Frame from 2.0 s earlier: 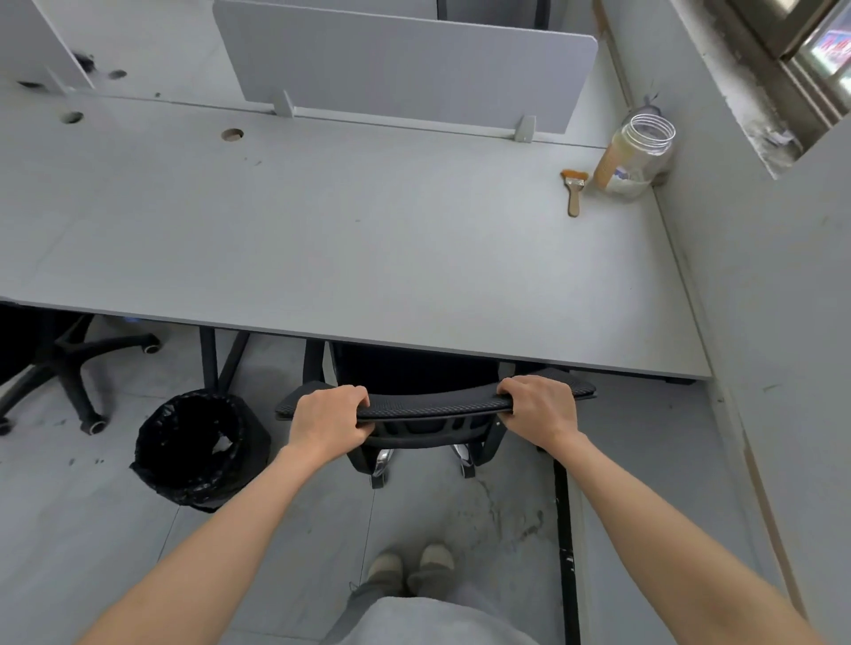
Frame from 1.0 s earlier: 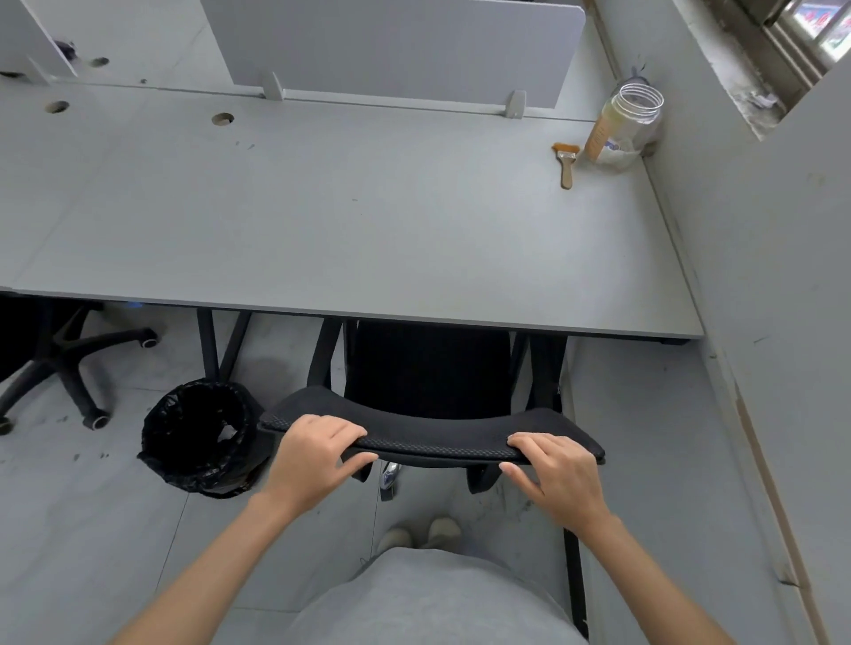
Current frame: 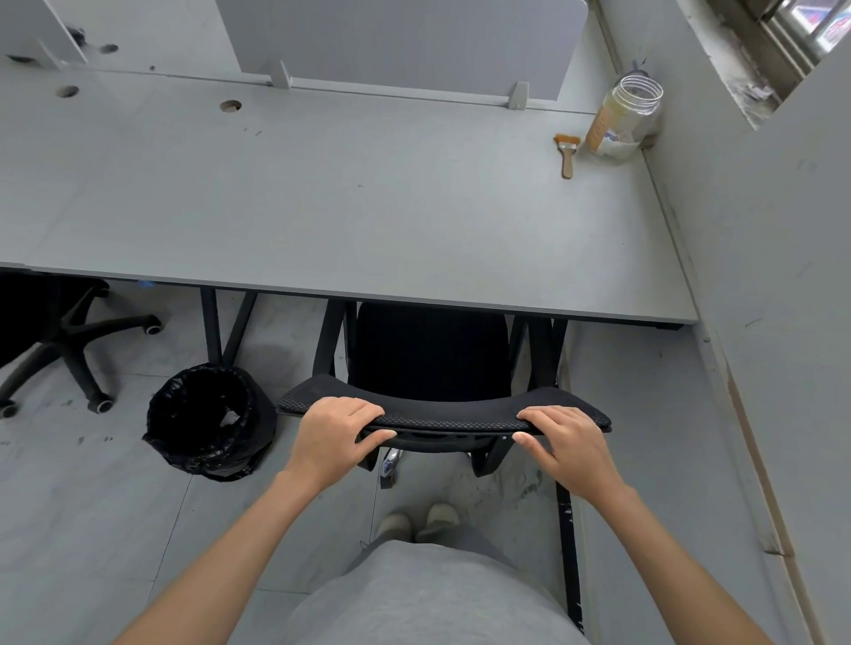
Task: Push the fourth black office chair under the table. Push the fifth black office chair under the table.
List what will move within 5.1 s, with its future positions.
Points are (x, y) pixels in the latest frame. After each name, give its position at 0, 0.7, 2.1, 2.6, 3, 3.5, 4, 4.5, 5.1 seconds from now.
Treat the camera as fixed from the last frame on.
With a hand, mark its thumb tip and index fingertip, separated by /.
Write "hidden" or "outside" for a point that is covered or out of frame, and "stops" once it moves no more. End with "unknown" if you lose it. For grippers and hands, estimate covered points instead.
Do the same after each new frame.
black mesh office chair: (40, 323) (40, 323) (40, 323) (40, 323) outside outside outside outside outside
left hand: (396, 419)/(379, 417) (285, 565)/(299, 545) outside outside outside outside outside outside outside
right hand: (517, 424)/(521, 418) (399, 525)/(383, 510) outside outside outside outside outside outside outside

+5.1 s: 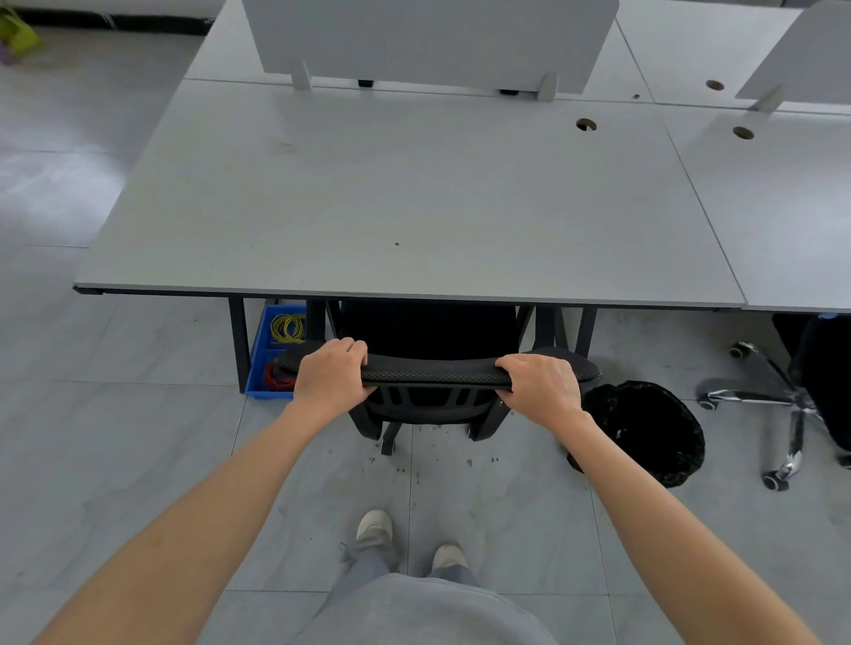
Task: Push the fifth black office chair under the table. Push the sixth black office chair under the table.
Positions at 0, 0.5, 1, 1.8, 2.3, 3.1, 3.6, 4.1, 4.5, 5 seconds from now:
left hand: (374, 375)/(361, 363) (324, 405)/(329, 380) outside outside outside outside outside outside outside outside
right hand: (496, 378)/(496, 367) (437, 381)/(425, 357) (230, 552)/(212, 564) outside outside outside outside outside outside outside

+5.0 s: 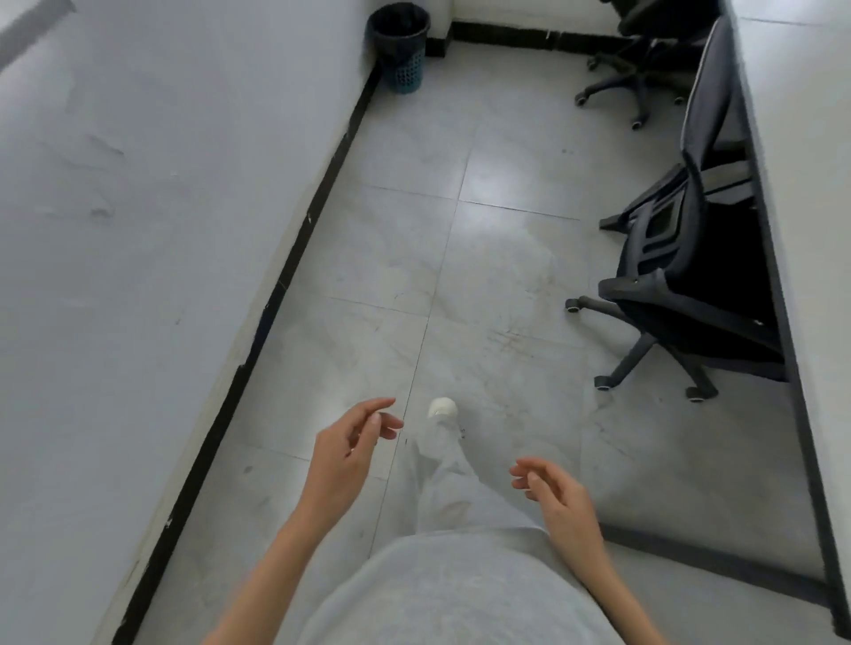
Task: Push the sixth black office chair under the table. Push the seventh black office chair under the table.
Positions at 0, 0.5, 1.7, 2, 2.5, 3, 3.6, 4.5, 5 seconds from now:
black office chair with dark padded back: (691, 259) (691, 259) (668, 245) (661, 263) (661, 277) (636, 266) (636, 271) (655, 345) (655, 345)
left hand: (374, 416)/(399, 404) (379, 221)/(402, 210) (677, 84)/(707, 82) (689, 89)/(704, 94) (678, 105)/(683, 110) (632, 103)/(646, 97) (628, 101)/(641, 96) (551, 34)/(566, 24) outside
right hand: (530, 477)/(515, 467) (492, 189)/(483, 171) (656, 134)/(679, 127) (659, 169)/(687, 161) (679, 193)/(688, 192) (625, 178)/(632, 165) (619, 181)/(639, 172) (595, 57)/(597, 46) (579, 20)/(575, 12)

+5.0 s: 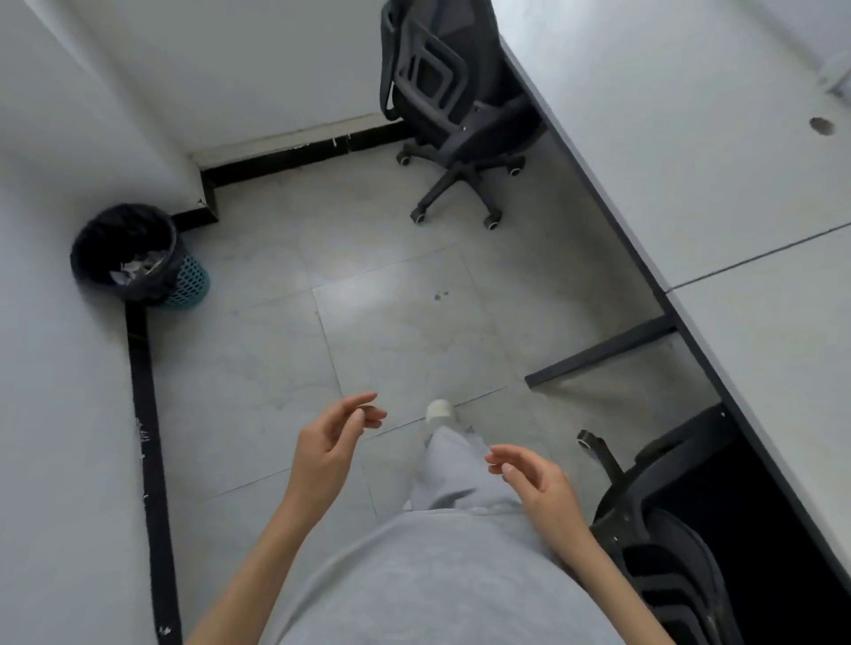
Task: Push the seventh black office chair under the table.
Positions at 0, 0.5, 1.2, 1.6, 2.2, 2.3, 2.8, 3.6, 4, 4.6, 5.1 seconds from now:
black office chair with grey mesh back: (459, 93) (459, 93) (459, 93) (446, 93) (451, 113) (447, 116) (441, 143) (461, 182) stops
left hand: (365, 411)/(379, 398) (297, 234)/(310, 220) outside outside outside outside outside (365, 15)/(368, 12) (363, 10)/(369, 9) (358, 12)/(361, 4) (376, 4)/(379, 9)
right hand: (505, 470)/(489, 456) (395, 171)/(378, 155) (360, 43)/(346, 20) outside outside outside (376, 48)/(381, 38) (390, 97)/(396, 82) (385, 94)/(394, 78) (383, 97)/(393, 83) (410, 99)/(419, 100)

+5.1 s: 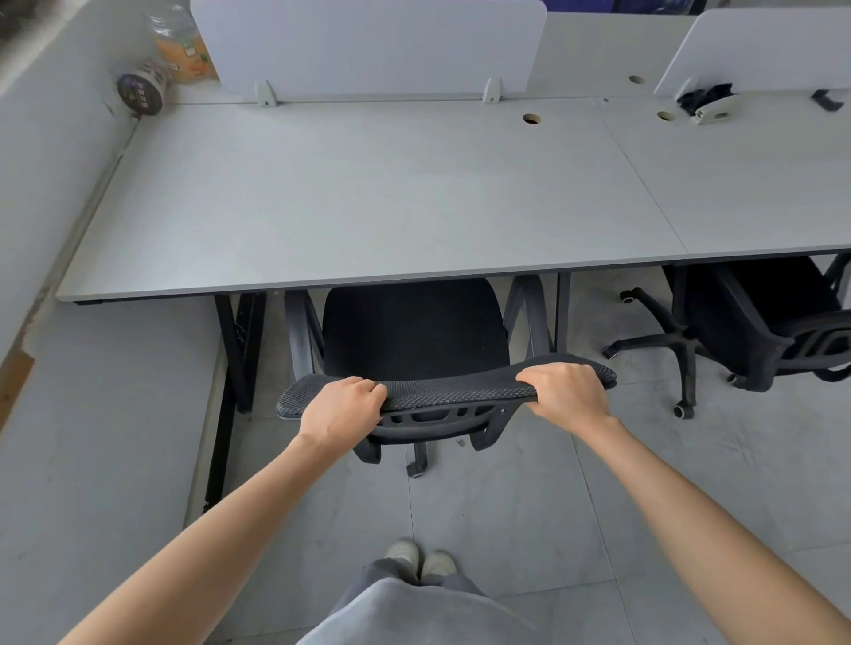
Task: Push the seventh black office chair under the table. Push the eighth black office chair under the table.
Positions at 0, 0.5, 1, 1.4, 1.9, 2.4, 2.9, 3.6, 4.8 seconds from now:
black office chair with grey mesh back: (425, 375) (436, 372) (423, 370) (445, 344) (428, 322) (432, 324) (543, 320) stops
left hand: (374, 399)/(371, 398) (388, 409)/(382, 409) (369, 409)/(365, 395) (421, 349)/(416, 351) (373, 308)/(374, 298) (419, 291)/(407, 280) (501, 360)/(516, 357) outside outside
right hand: (524, 397)/(526, 387) (533, 396)/(534, 393) (514, 389)/(522, 384) (544, 323)/(539, 310) (503, 291)/(507, 283) (495, 286)/(501, 269) (615, 388)/(604, 372) outside outside

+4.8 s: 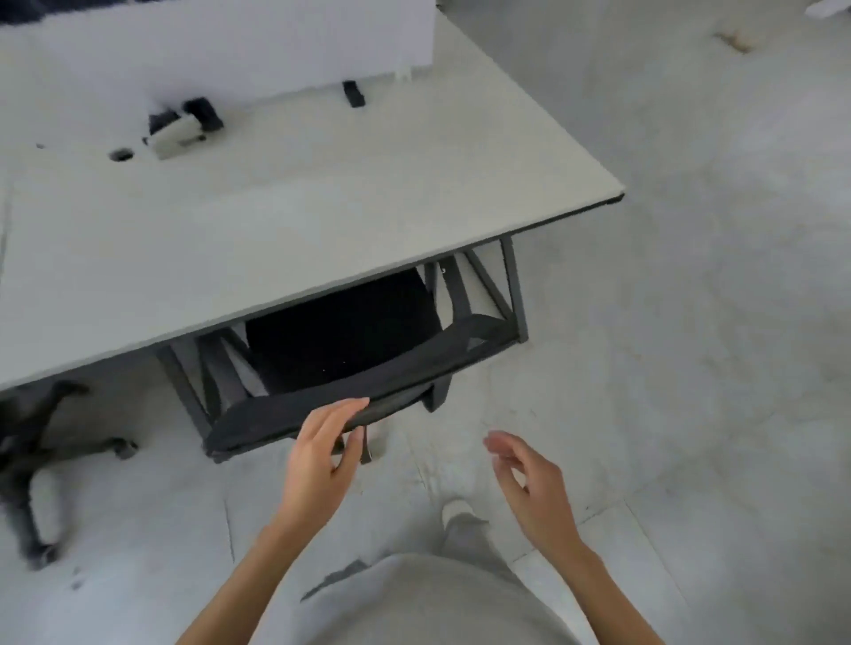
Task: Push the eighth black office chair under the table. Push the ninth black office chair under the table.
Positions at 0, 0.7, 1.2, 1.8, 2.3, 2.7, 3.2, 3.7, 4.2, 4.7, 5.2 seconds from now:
black office chair with dark padded back: (356, 366) (366, 369) (397, 418) (439, 467) (397, 420) (392, 392) (404, 376) (398, 320) (403, 291) (401, 281) (414, 270)
left hand: (360, 429)/(369, 401) (353, 435)/(333, 446) (396, 575)/(387, 567) outside/(437, 642) (369, 570)/(366, 550) (328, 494)/(340, 461) (360, 469)/(368, 448) (351, 364)/(354, 350) (351, 323)/(349, 308) (365, 311)/(356, 298) (480, 339)/(497, 329)
right hand: (493, 457)/(482, 440) (470, 372)/(454, 363) (544, 464)/(516, 450) (616, 570)/(585, 542) (533, 481)/(509, 455) (504, 453)/(478, 424) (518, 404)/(492, 379) (481, 315)/(465, 303) (476, 288)/(459, 274) (469, 279)/(459, 265) (581, 353)/(578, 335)

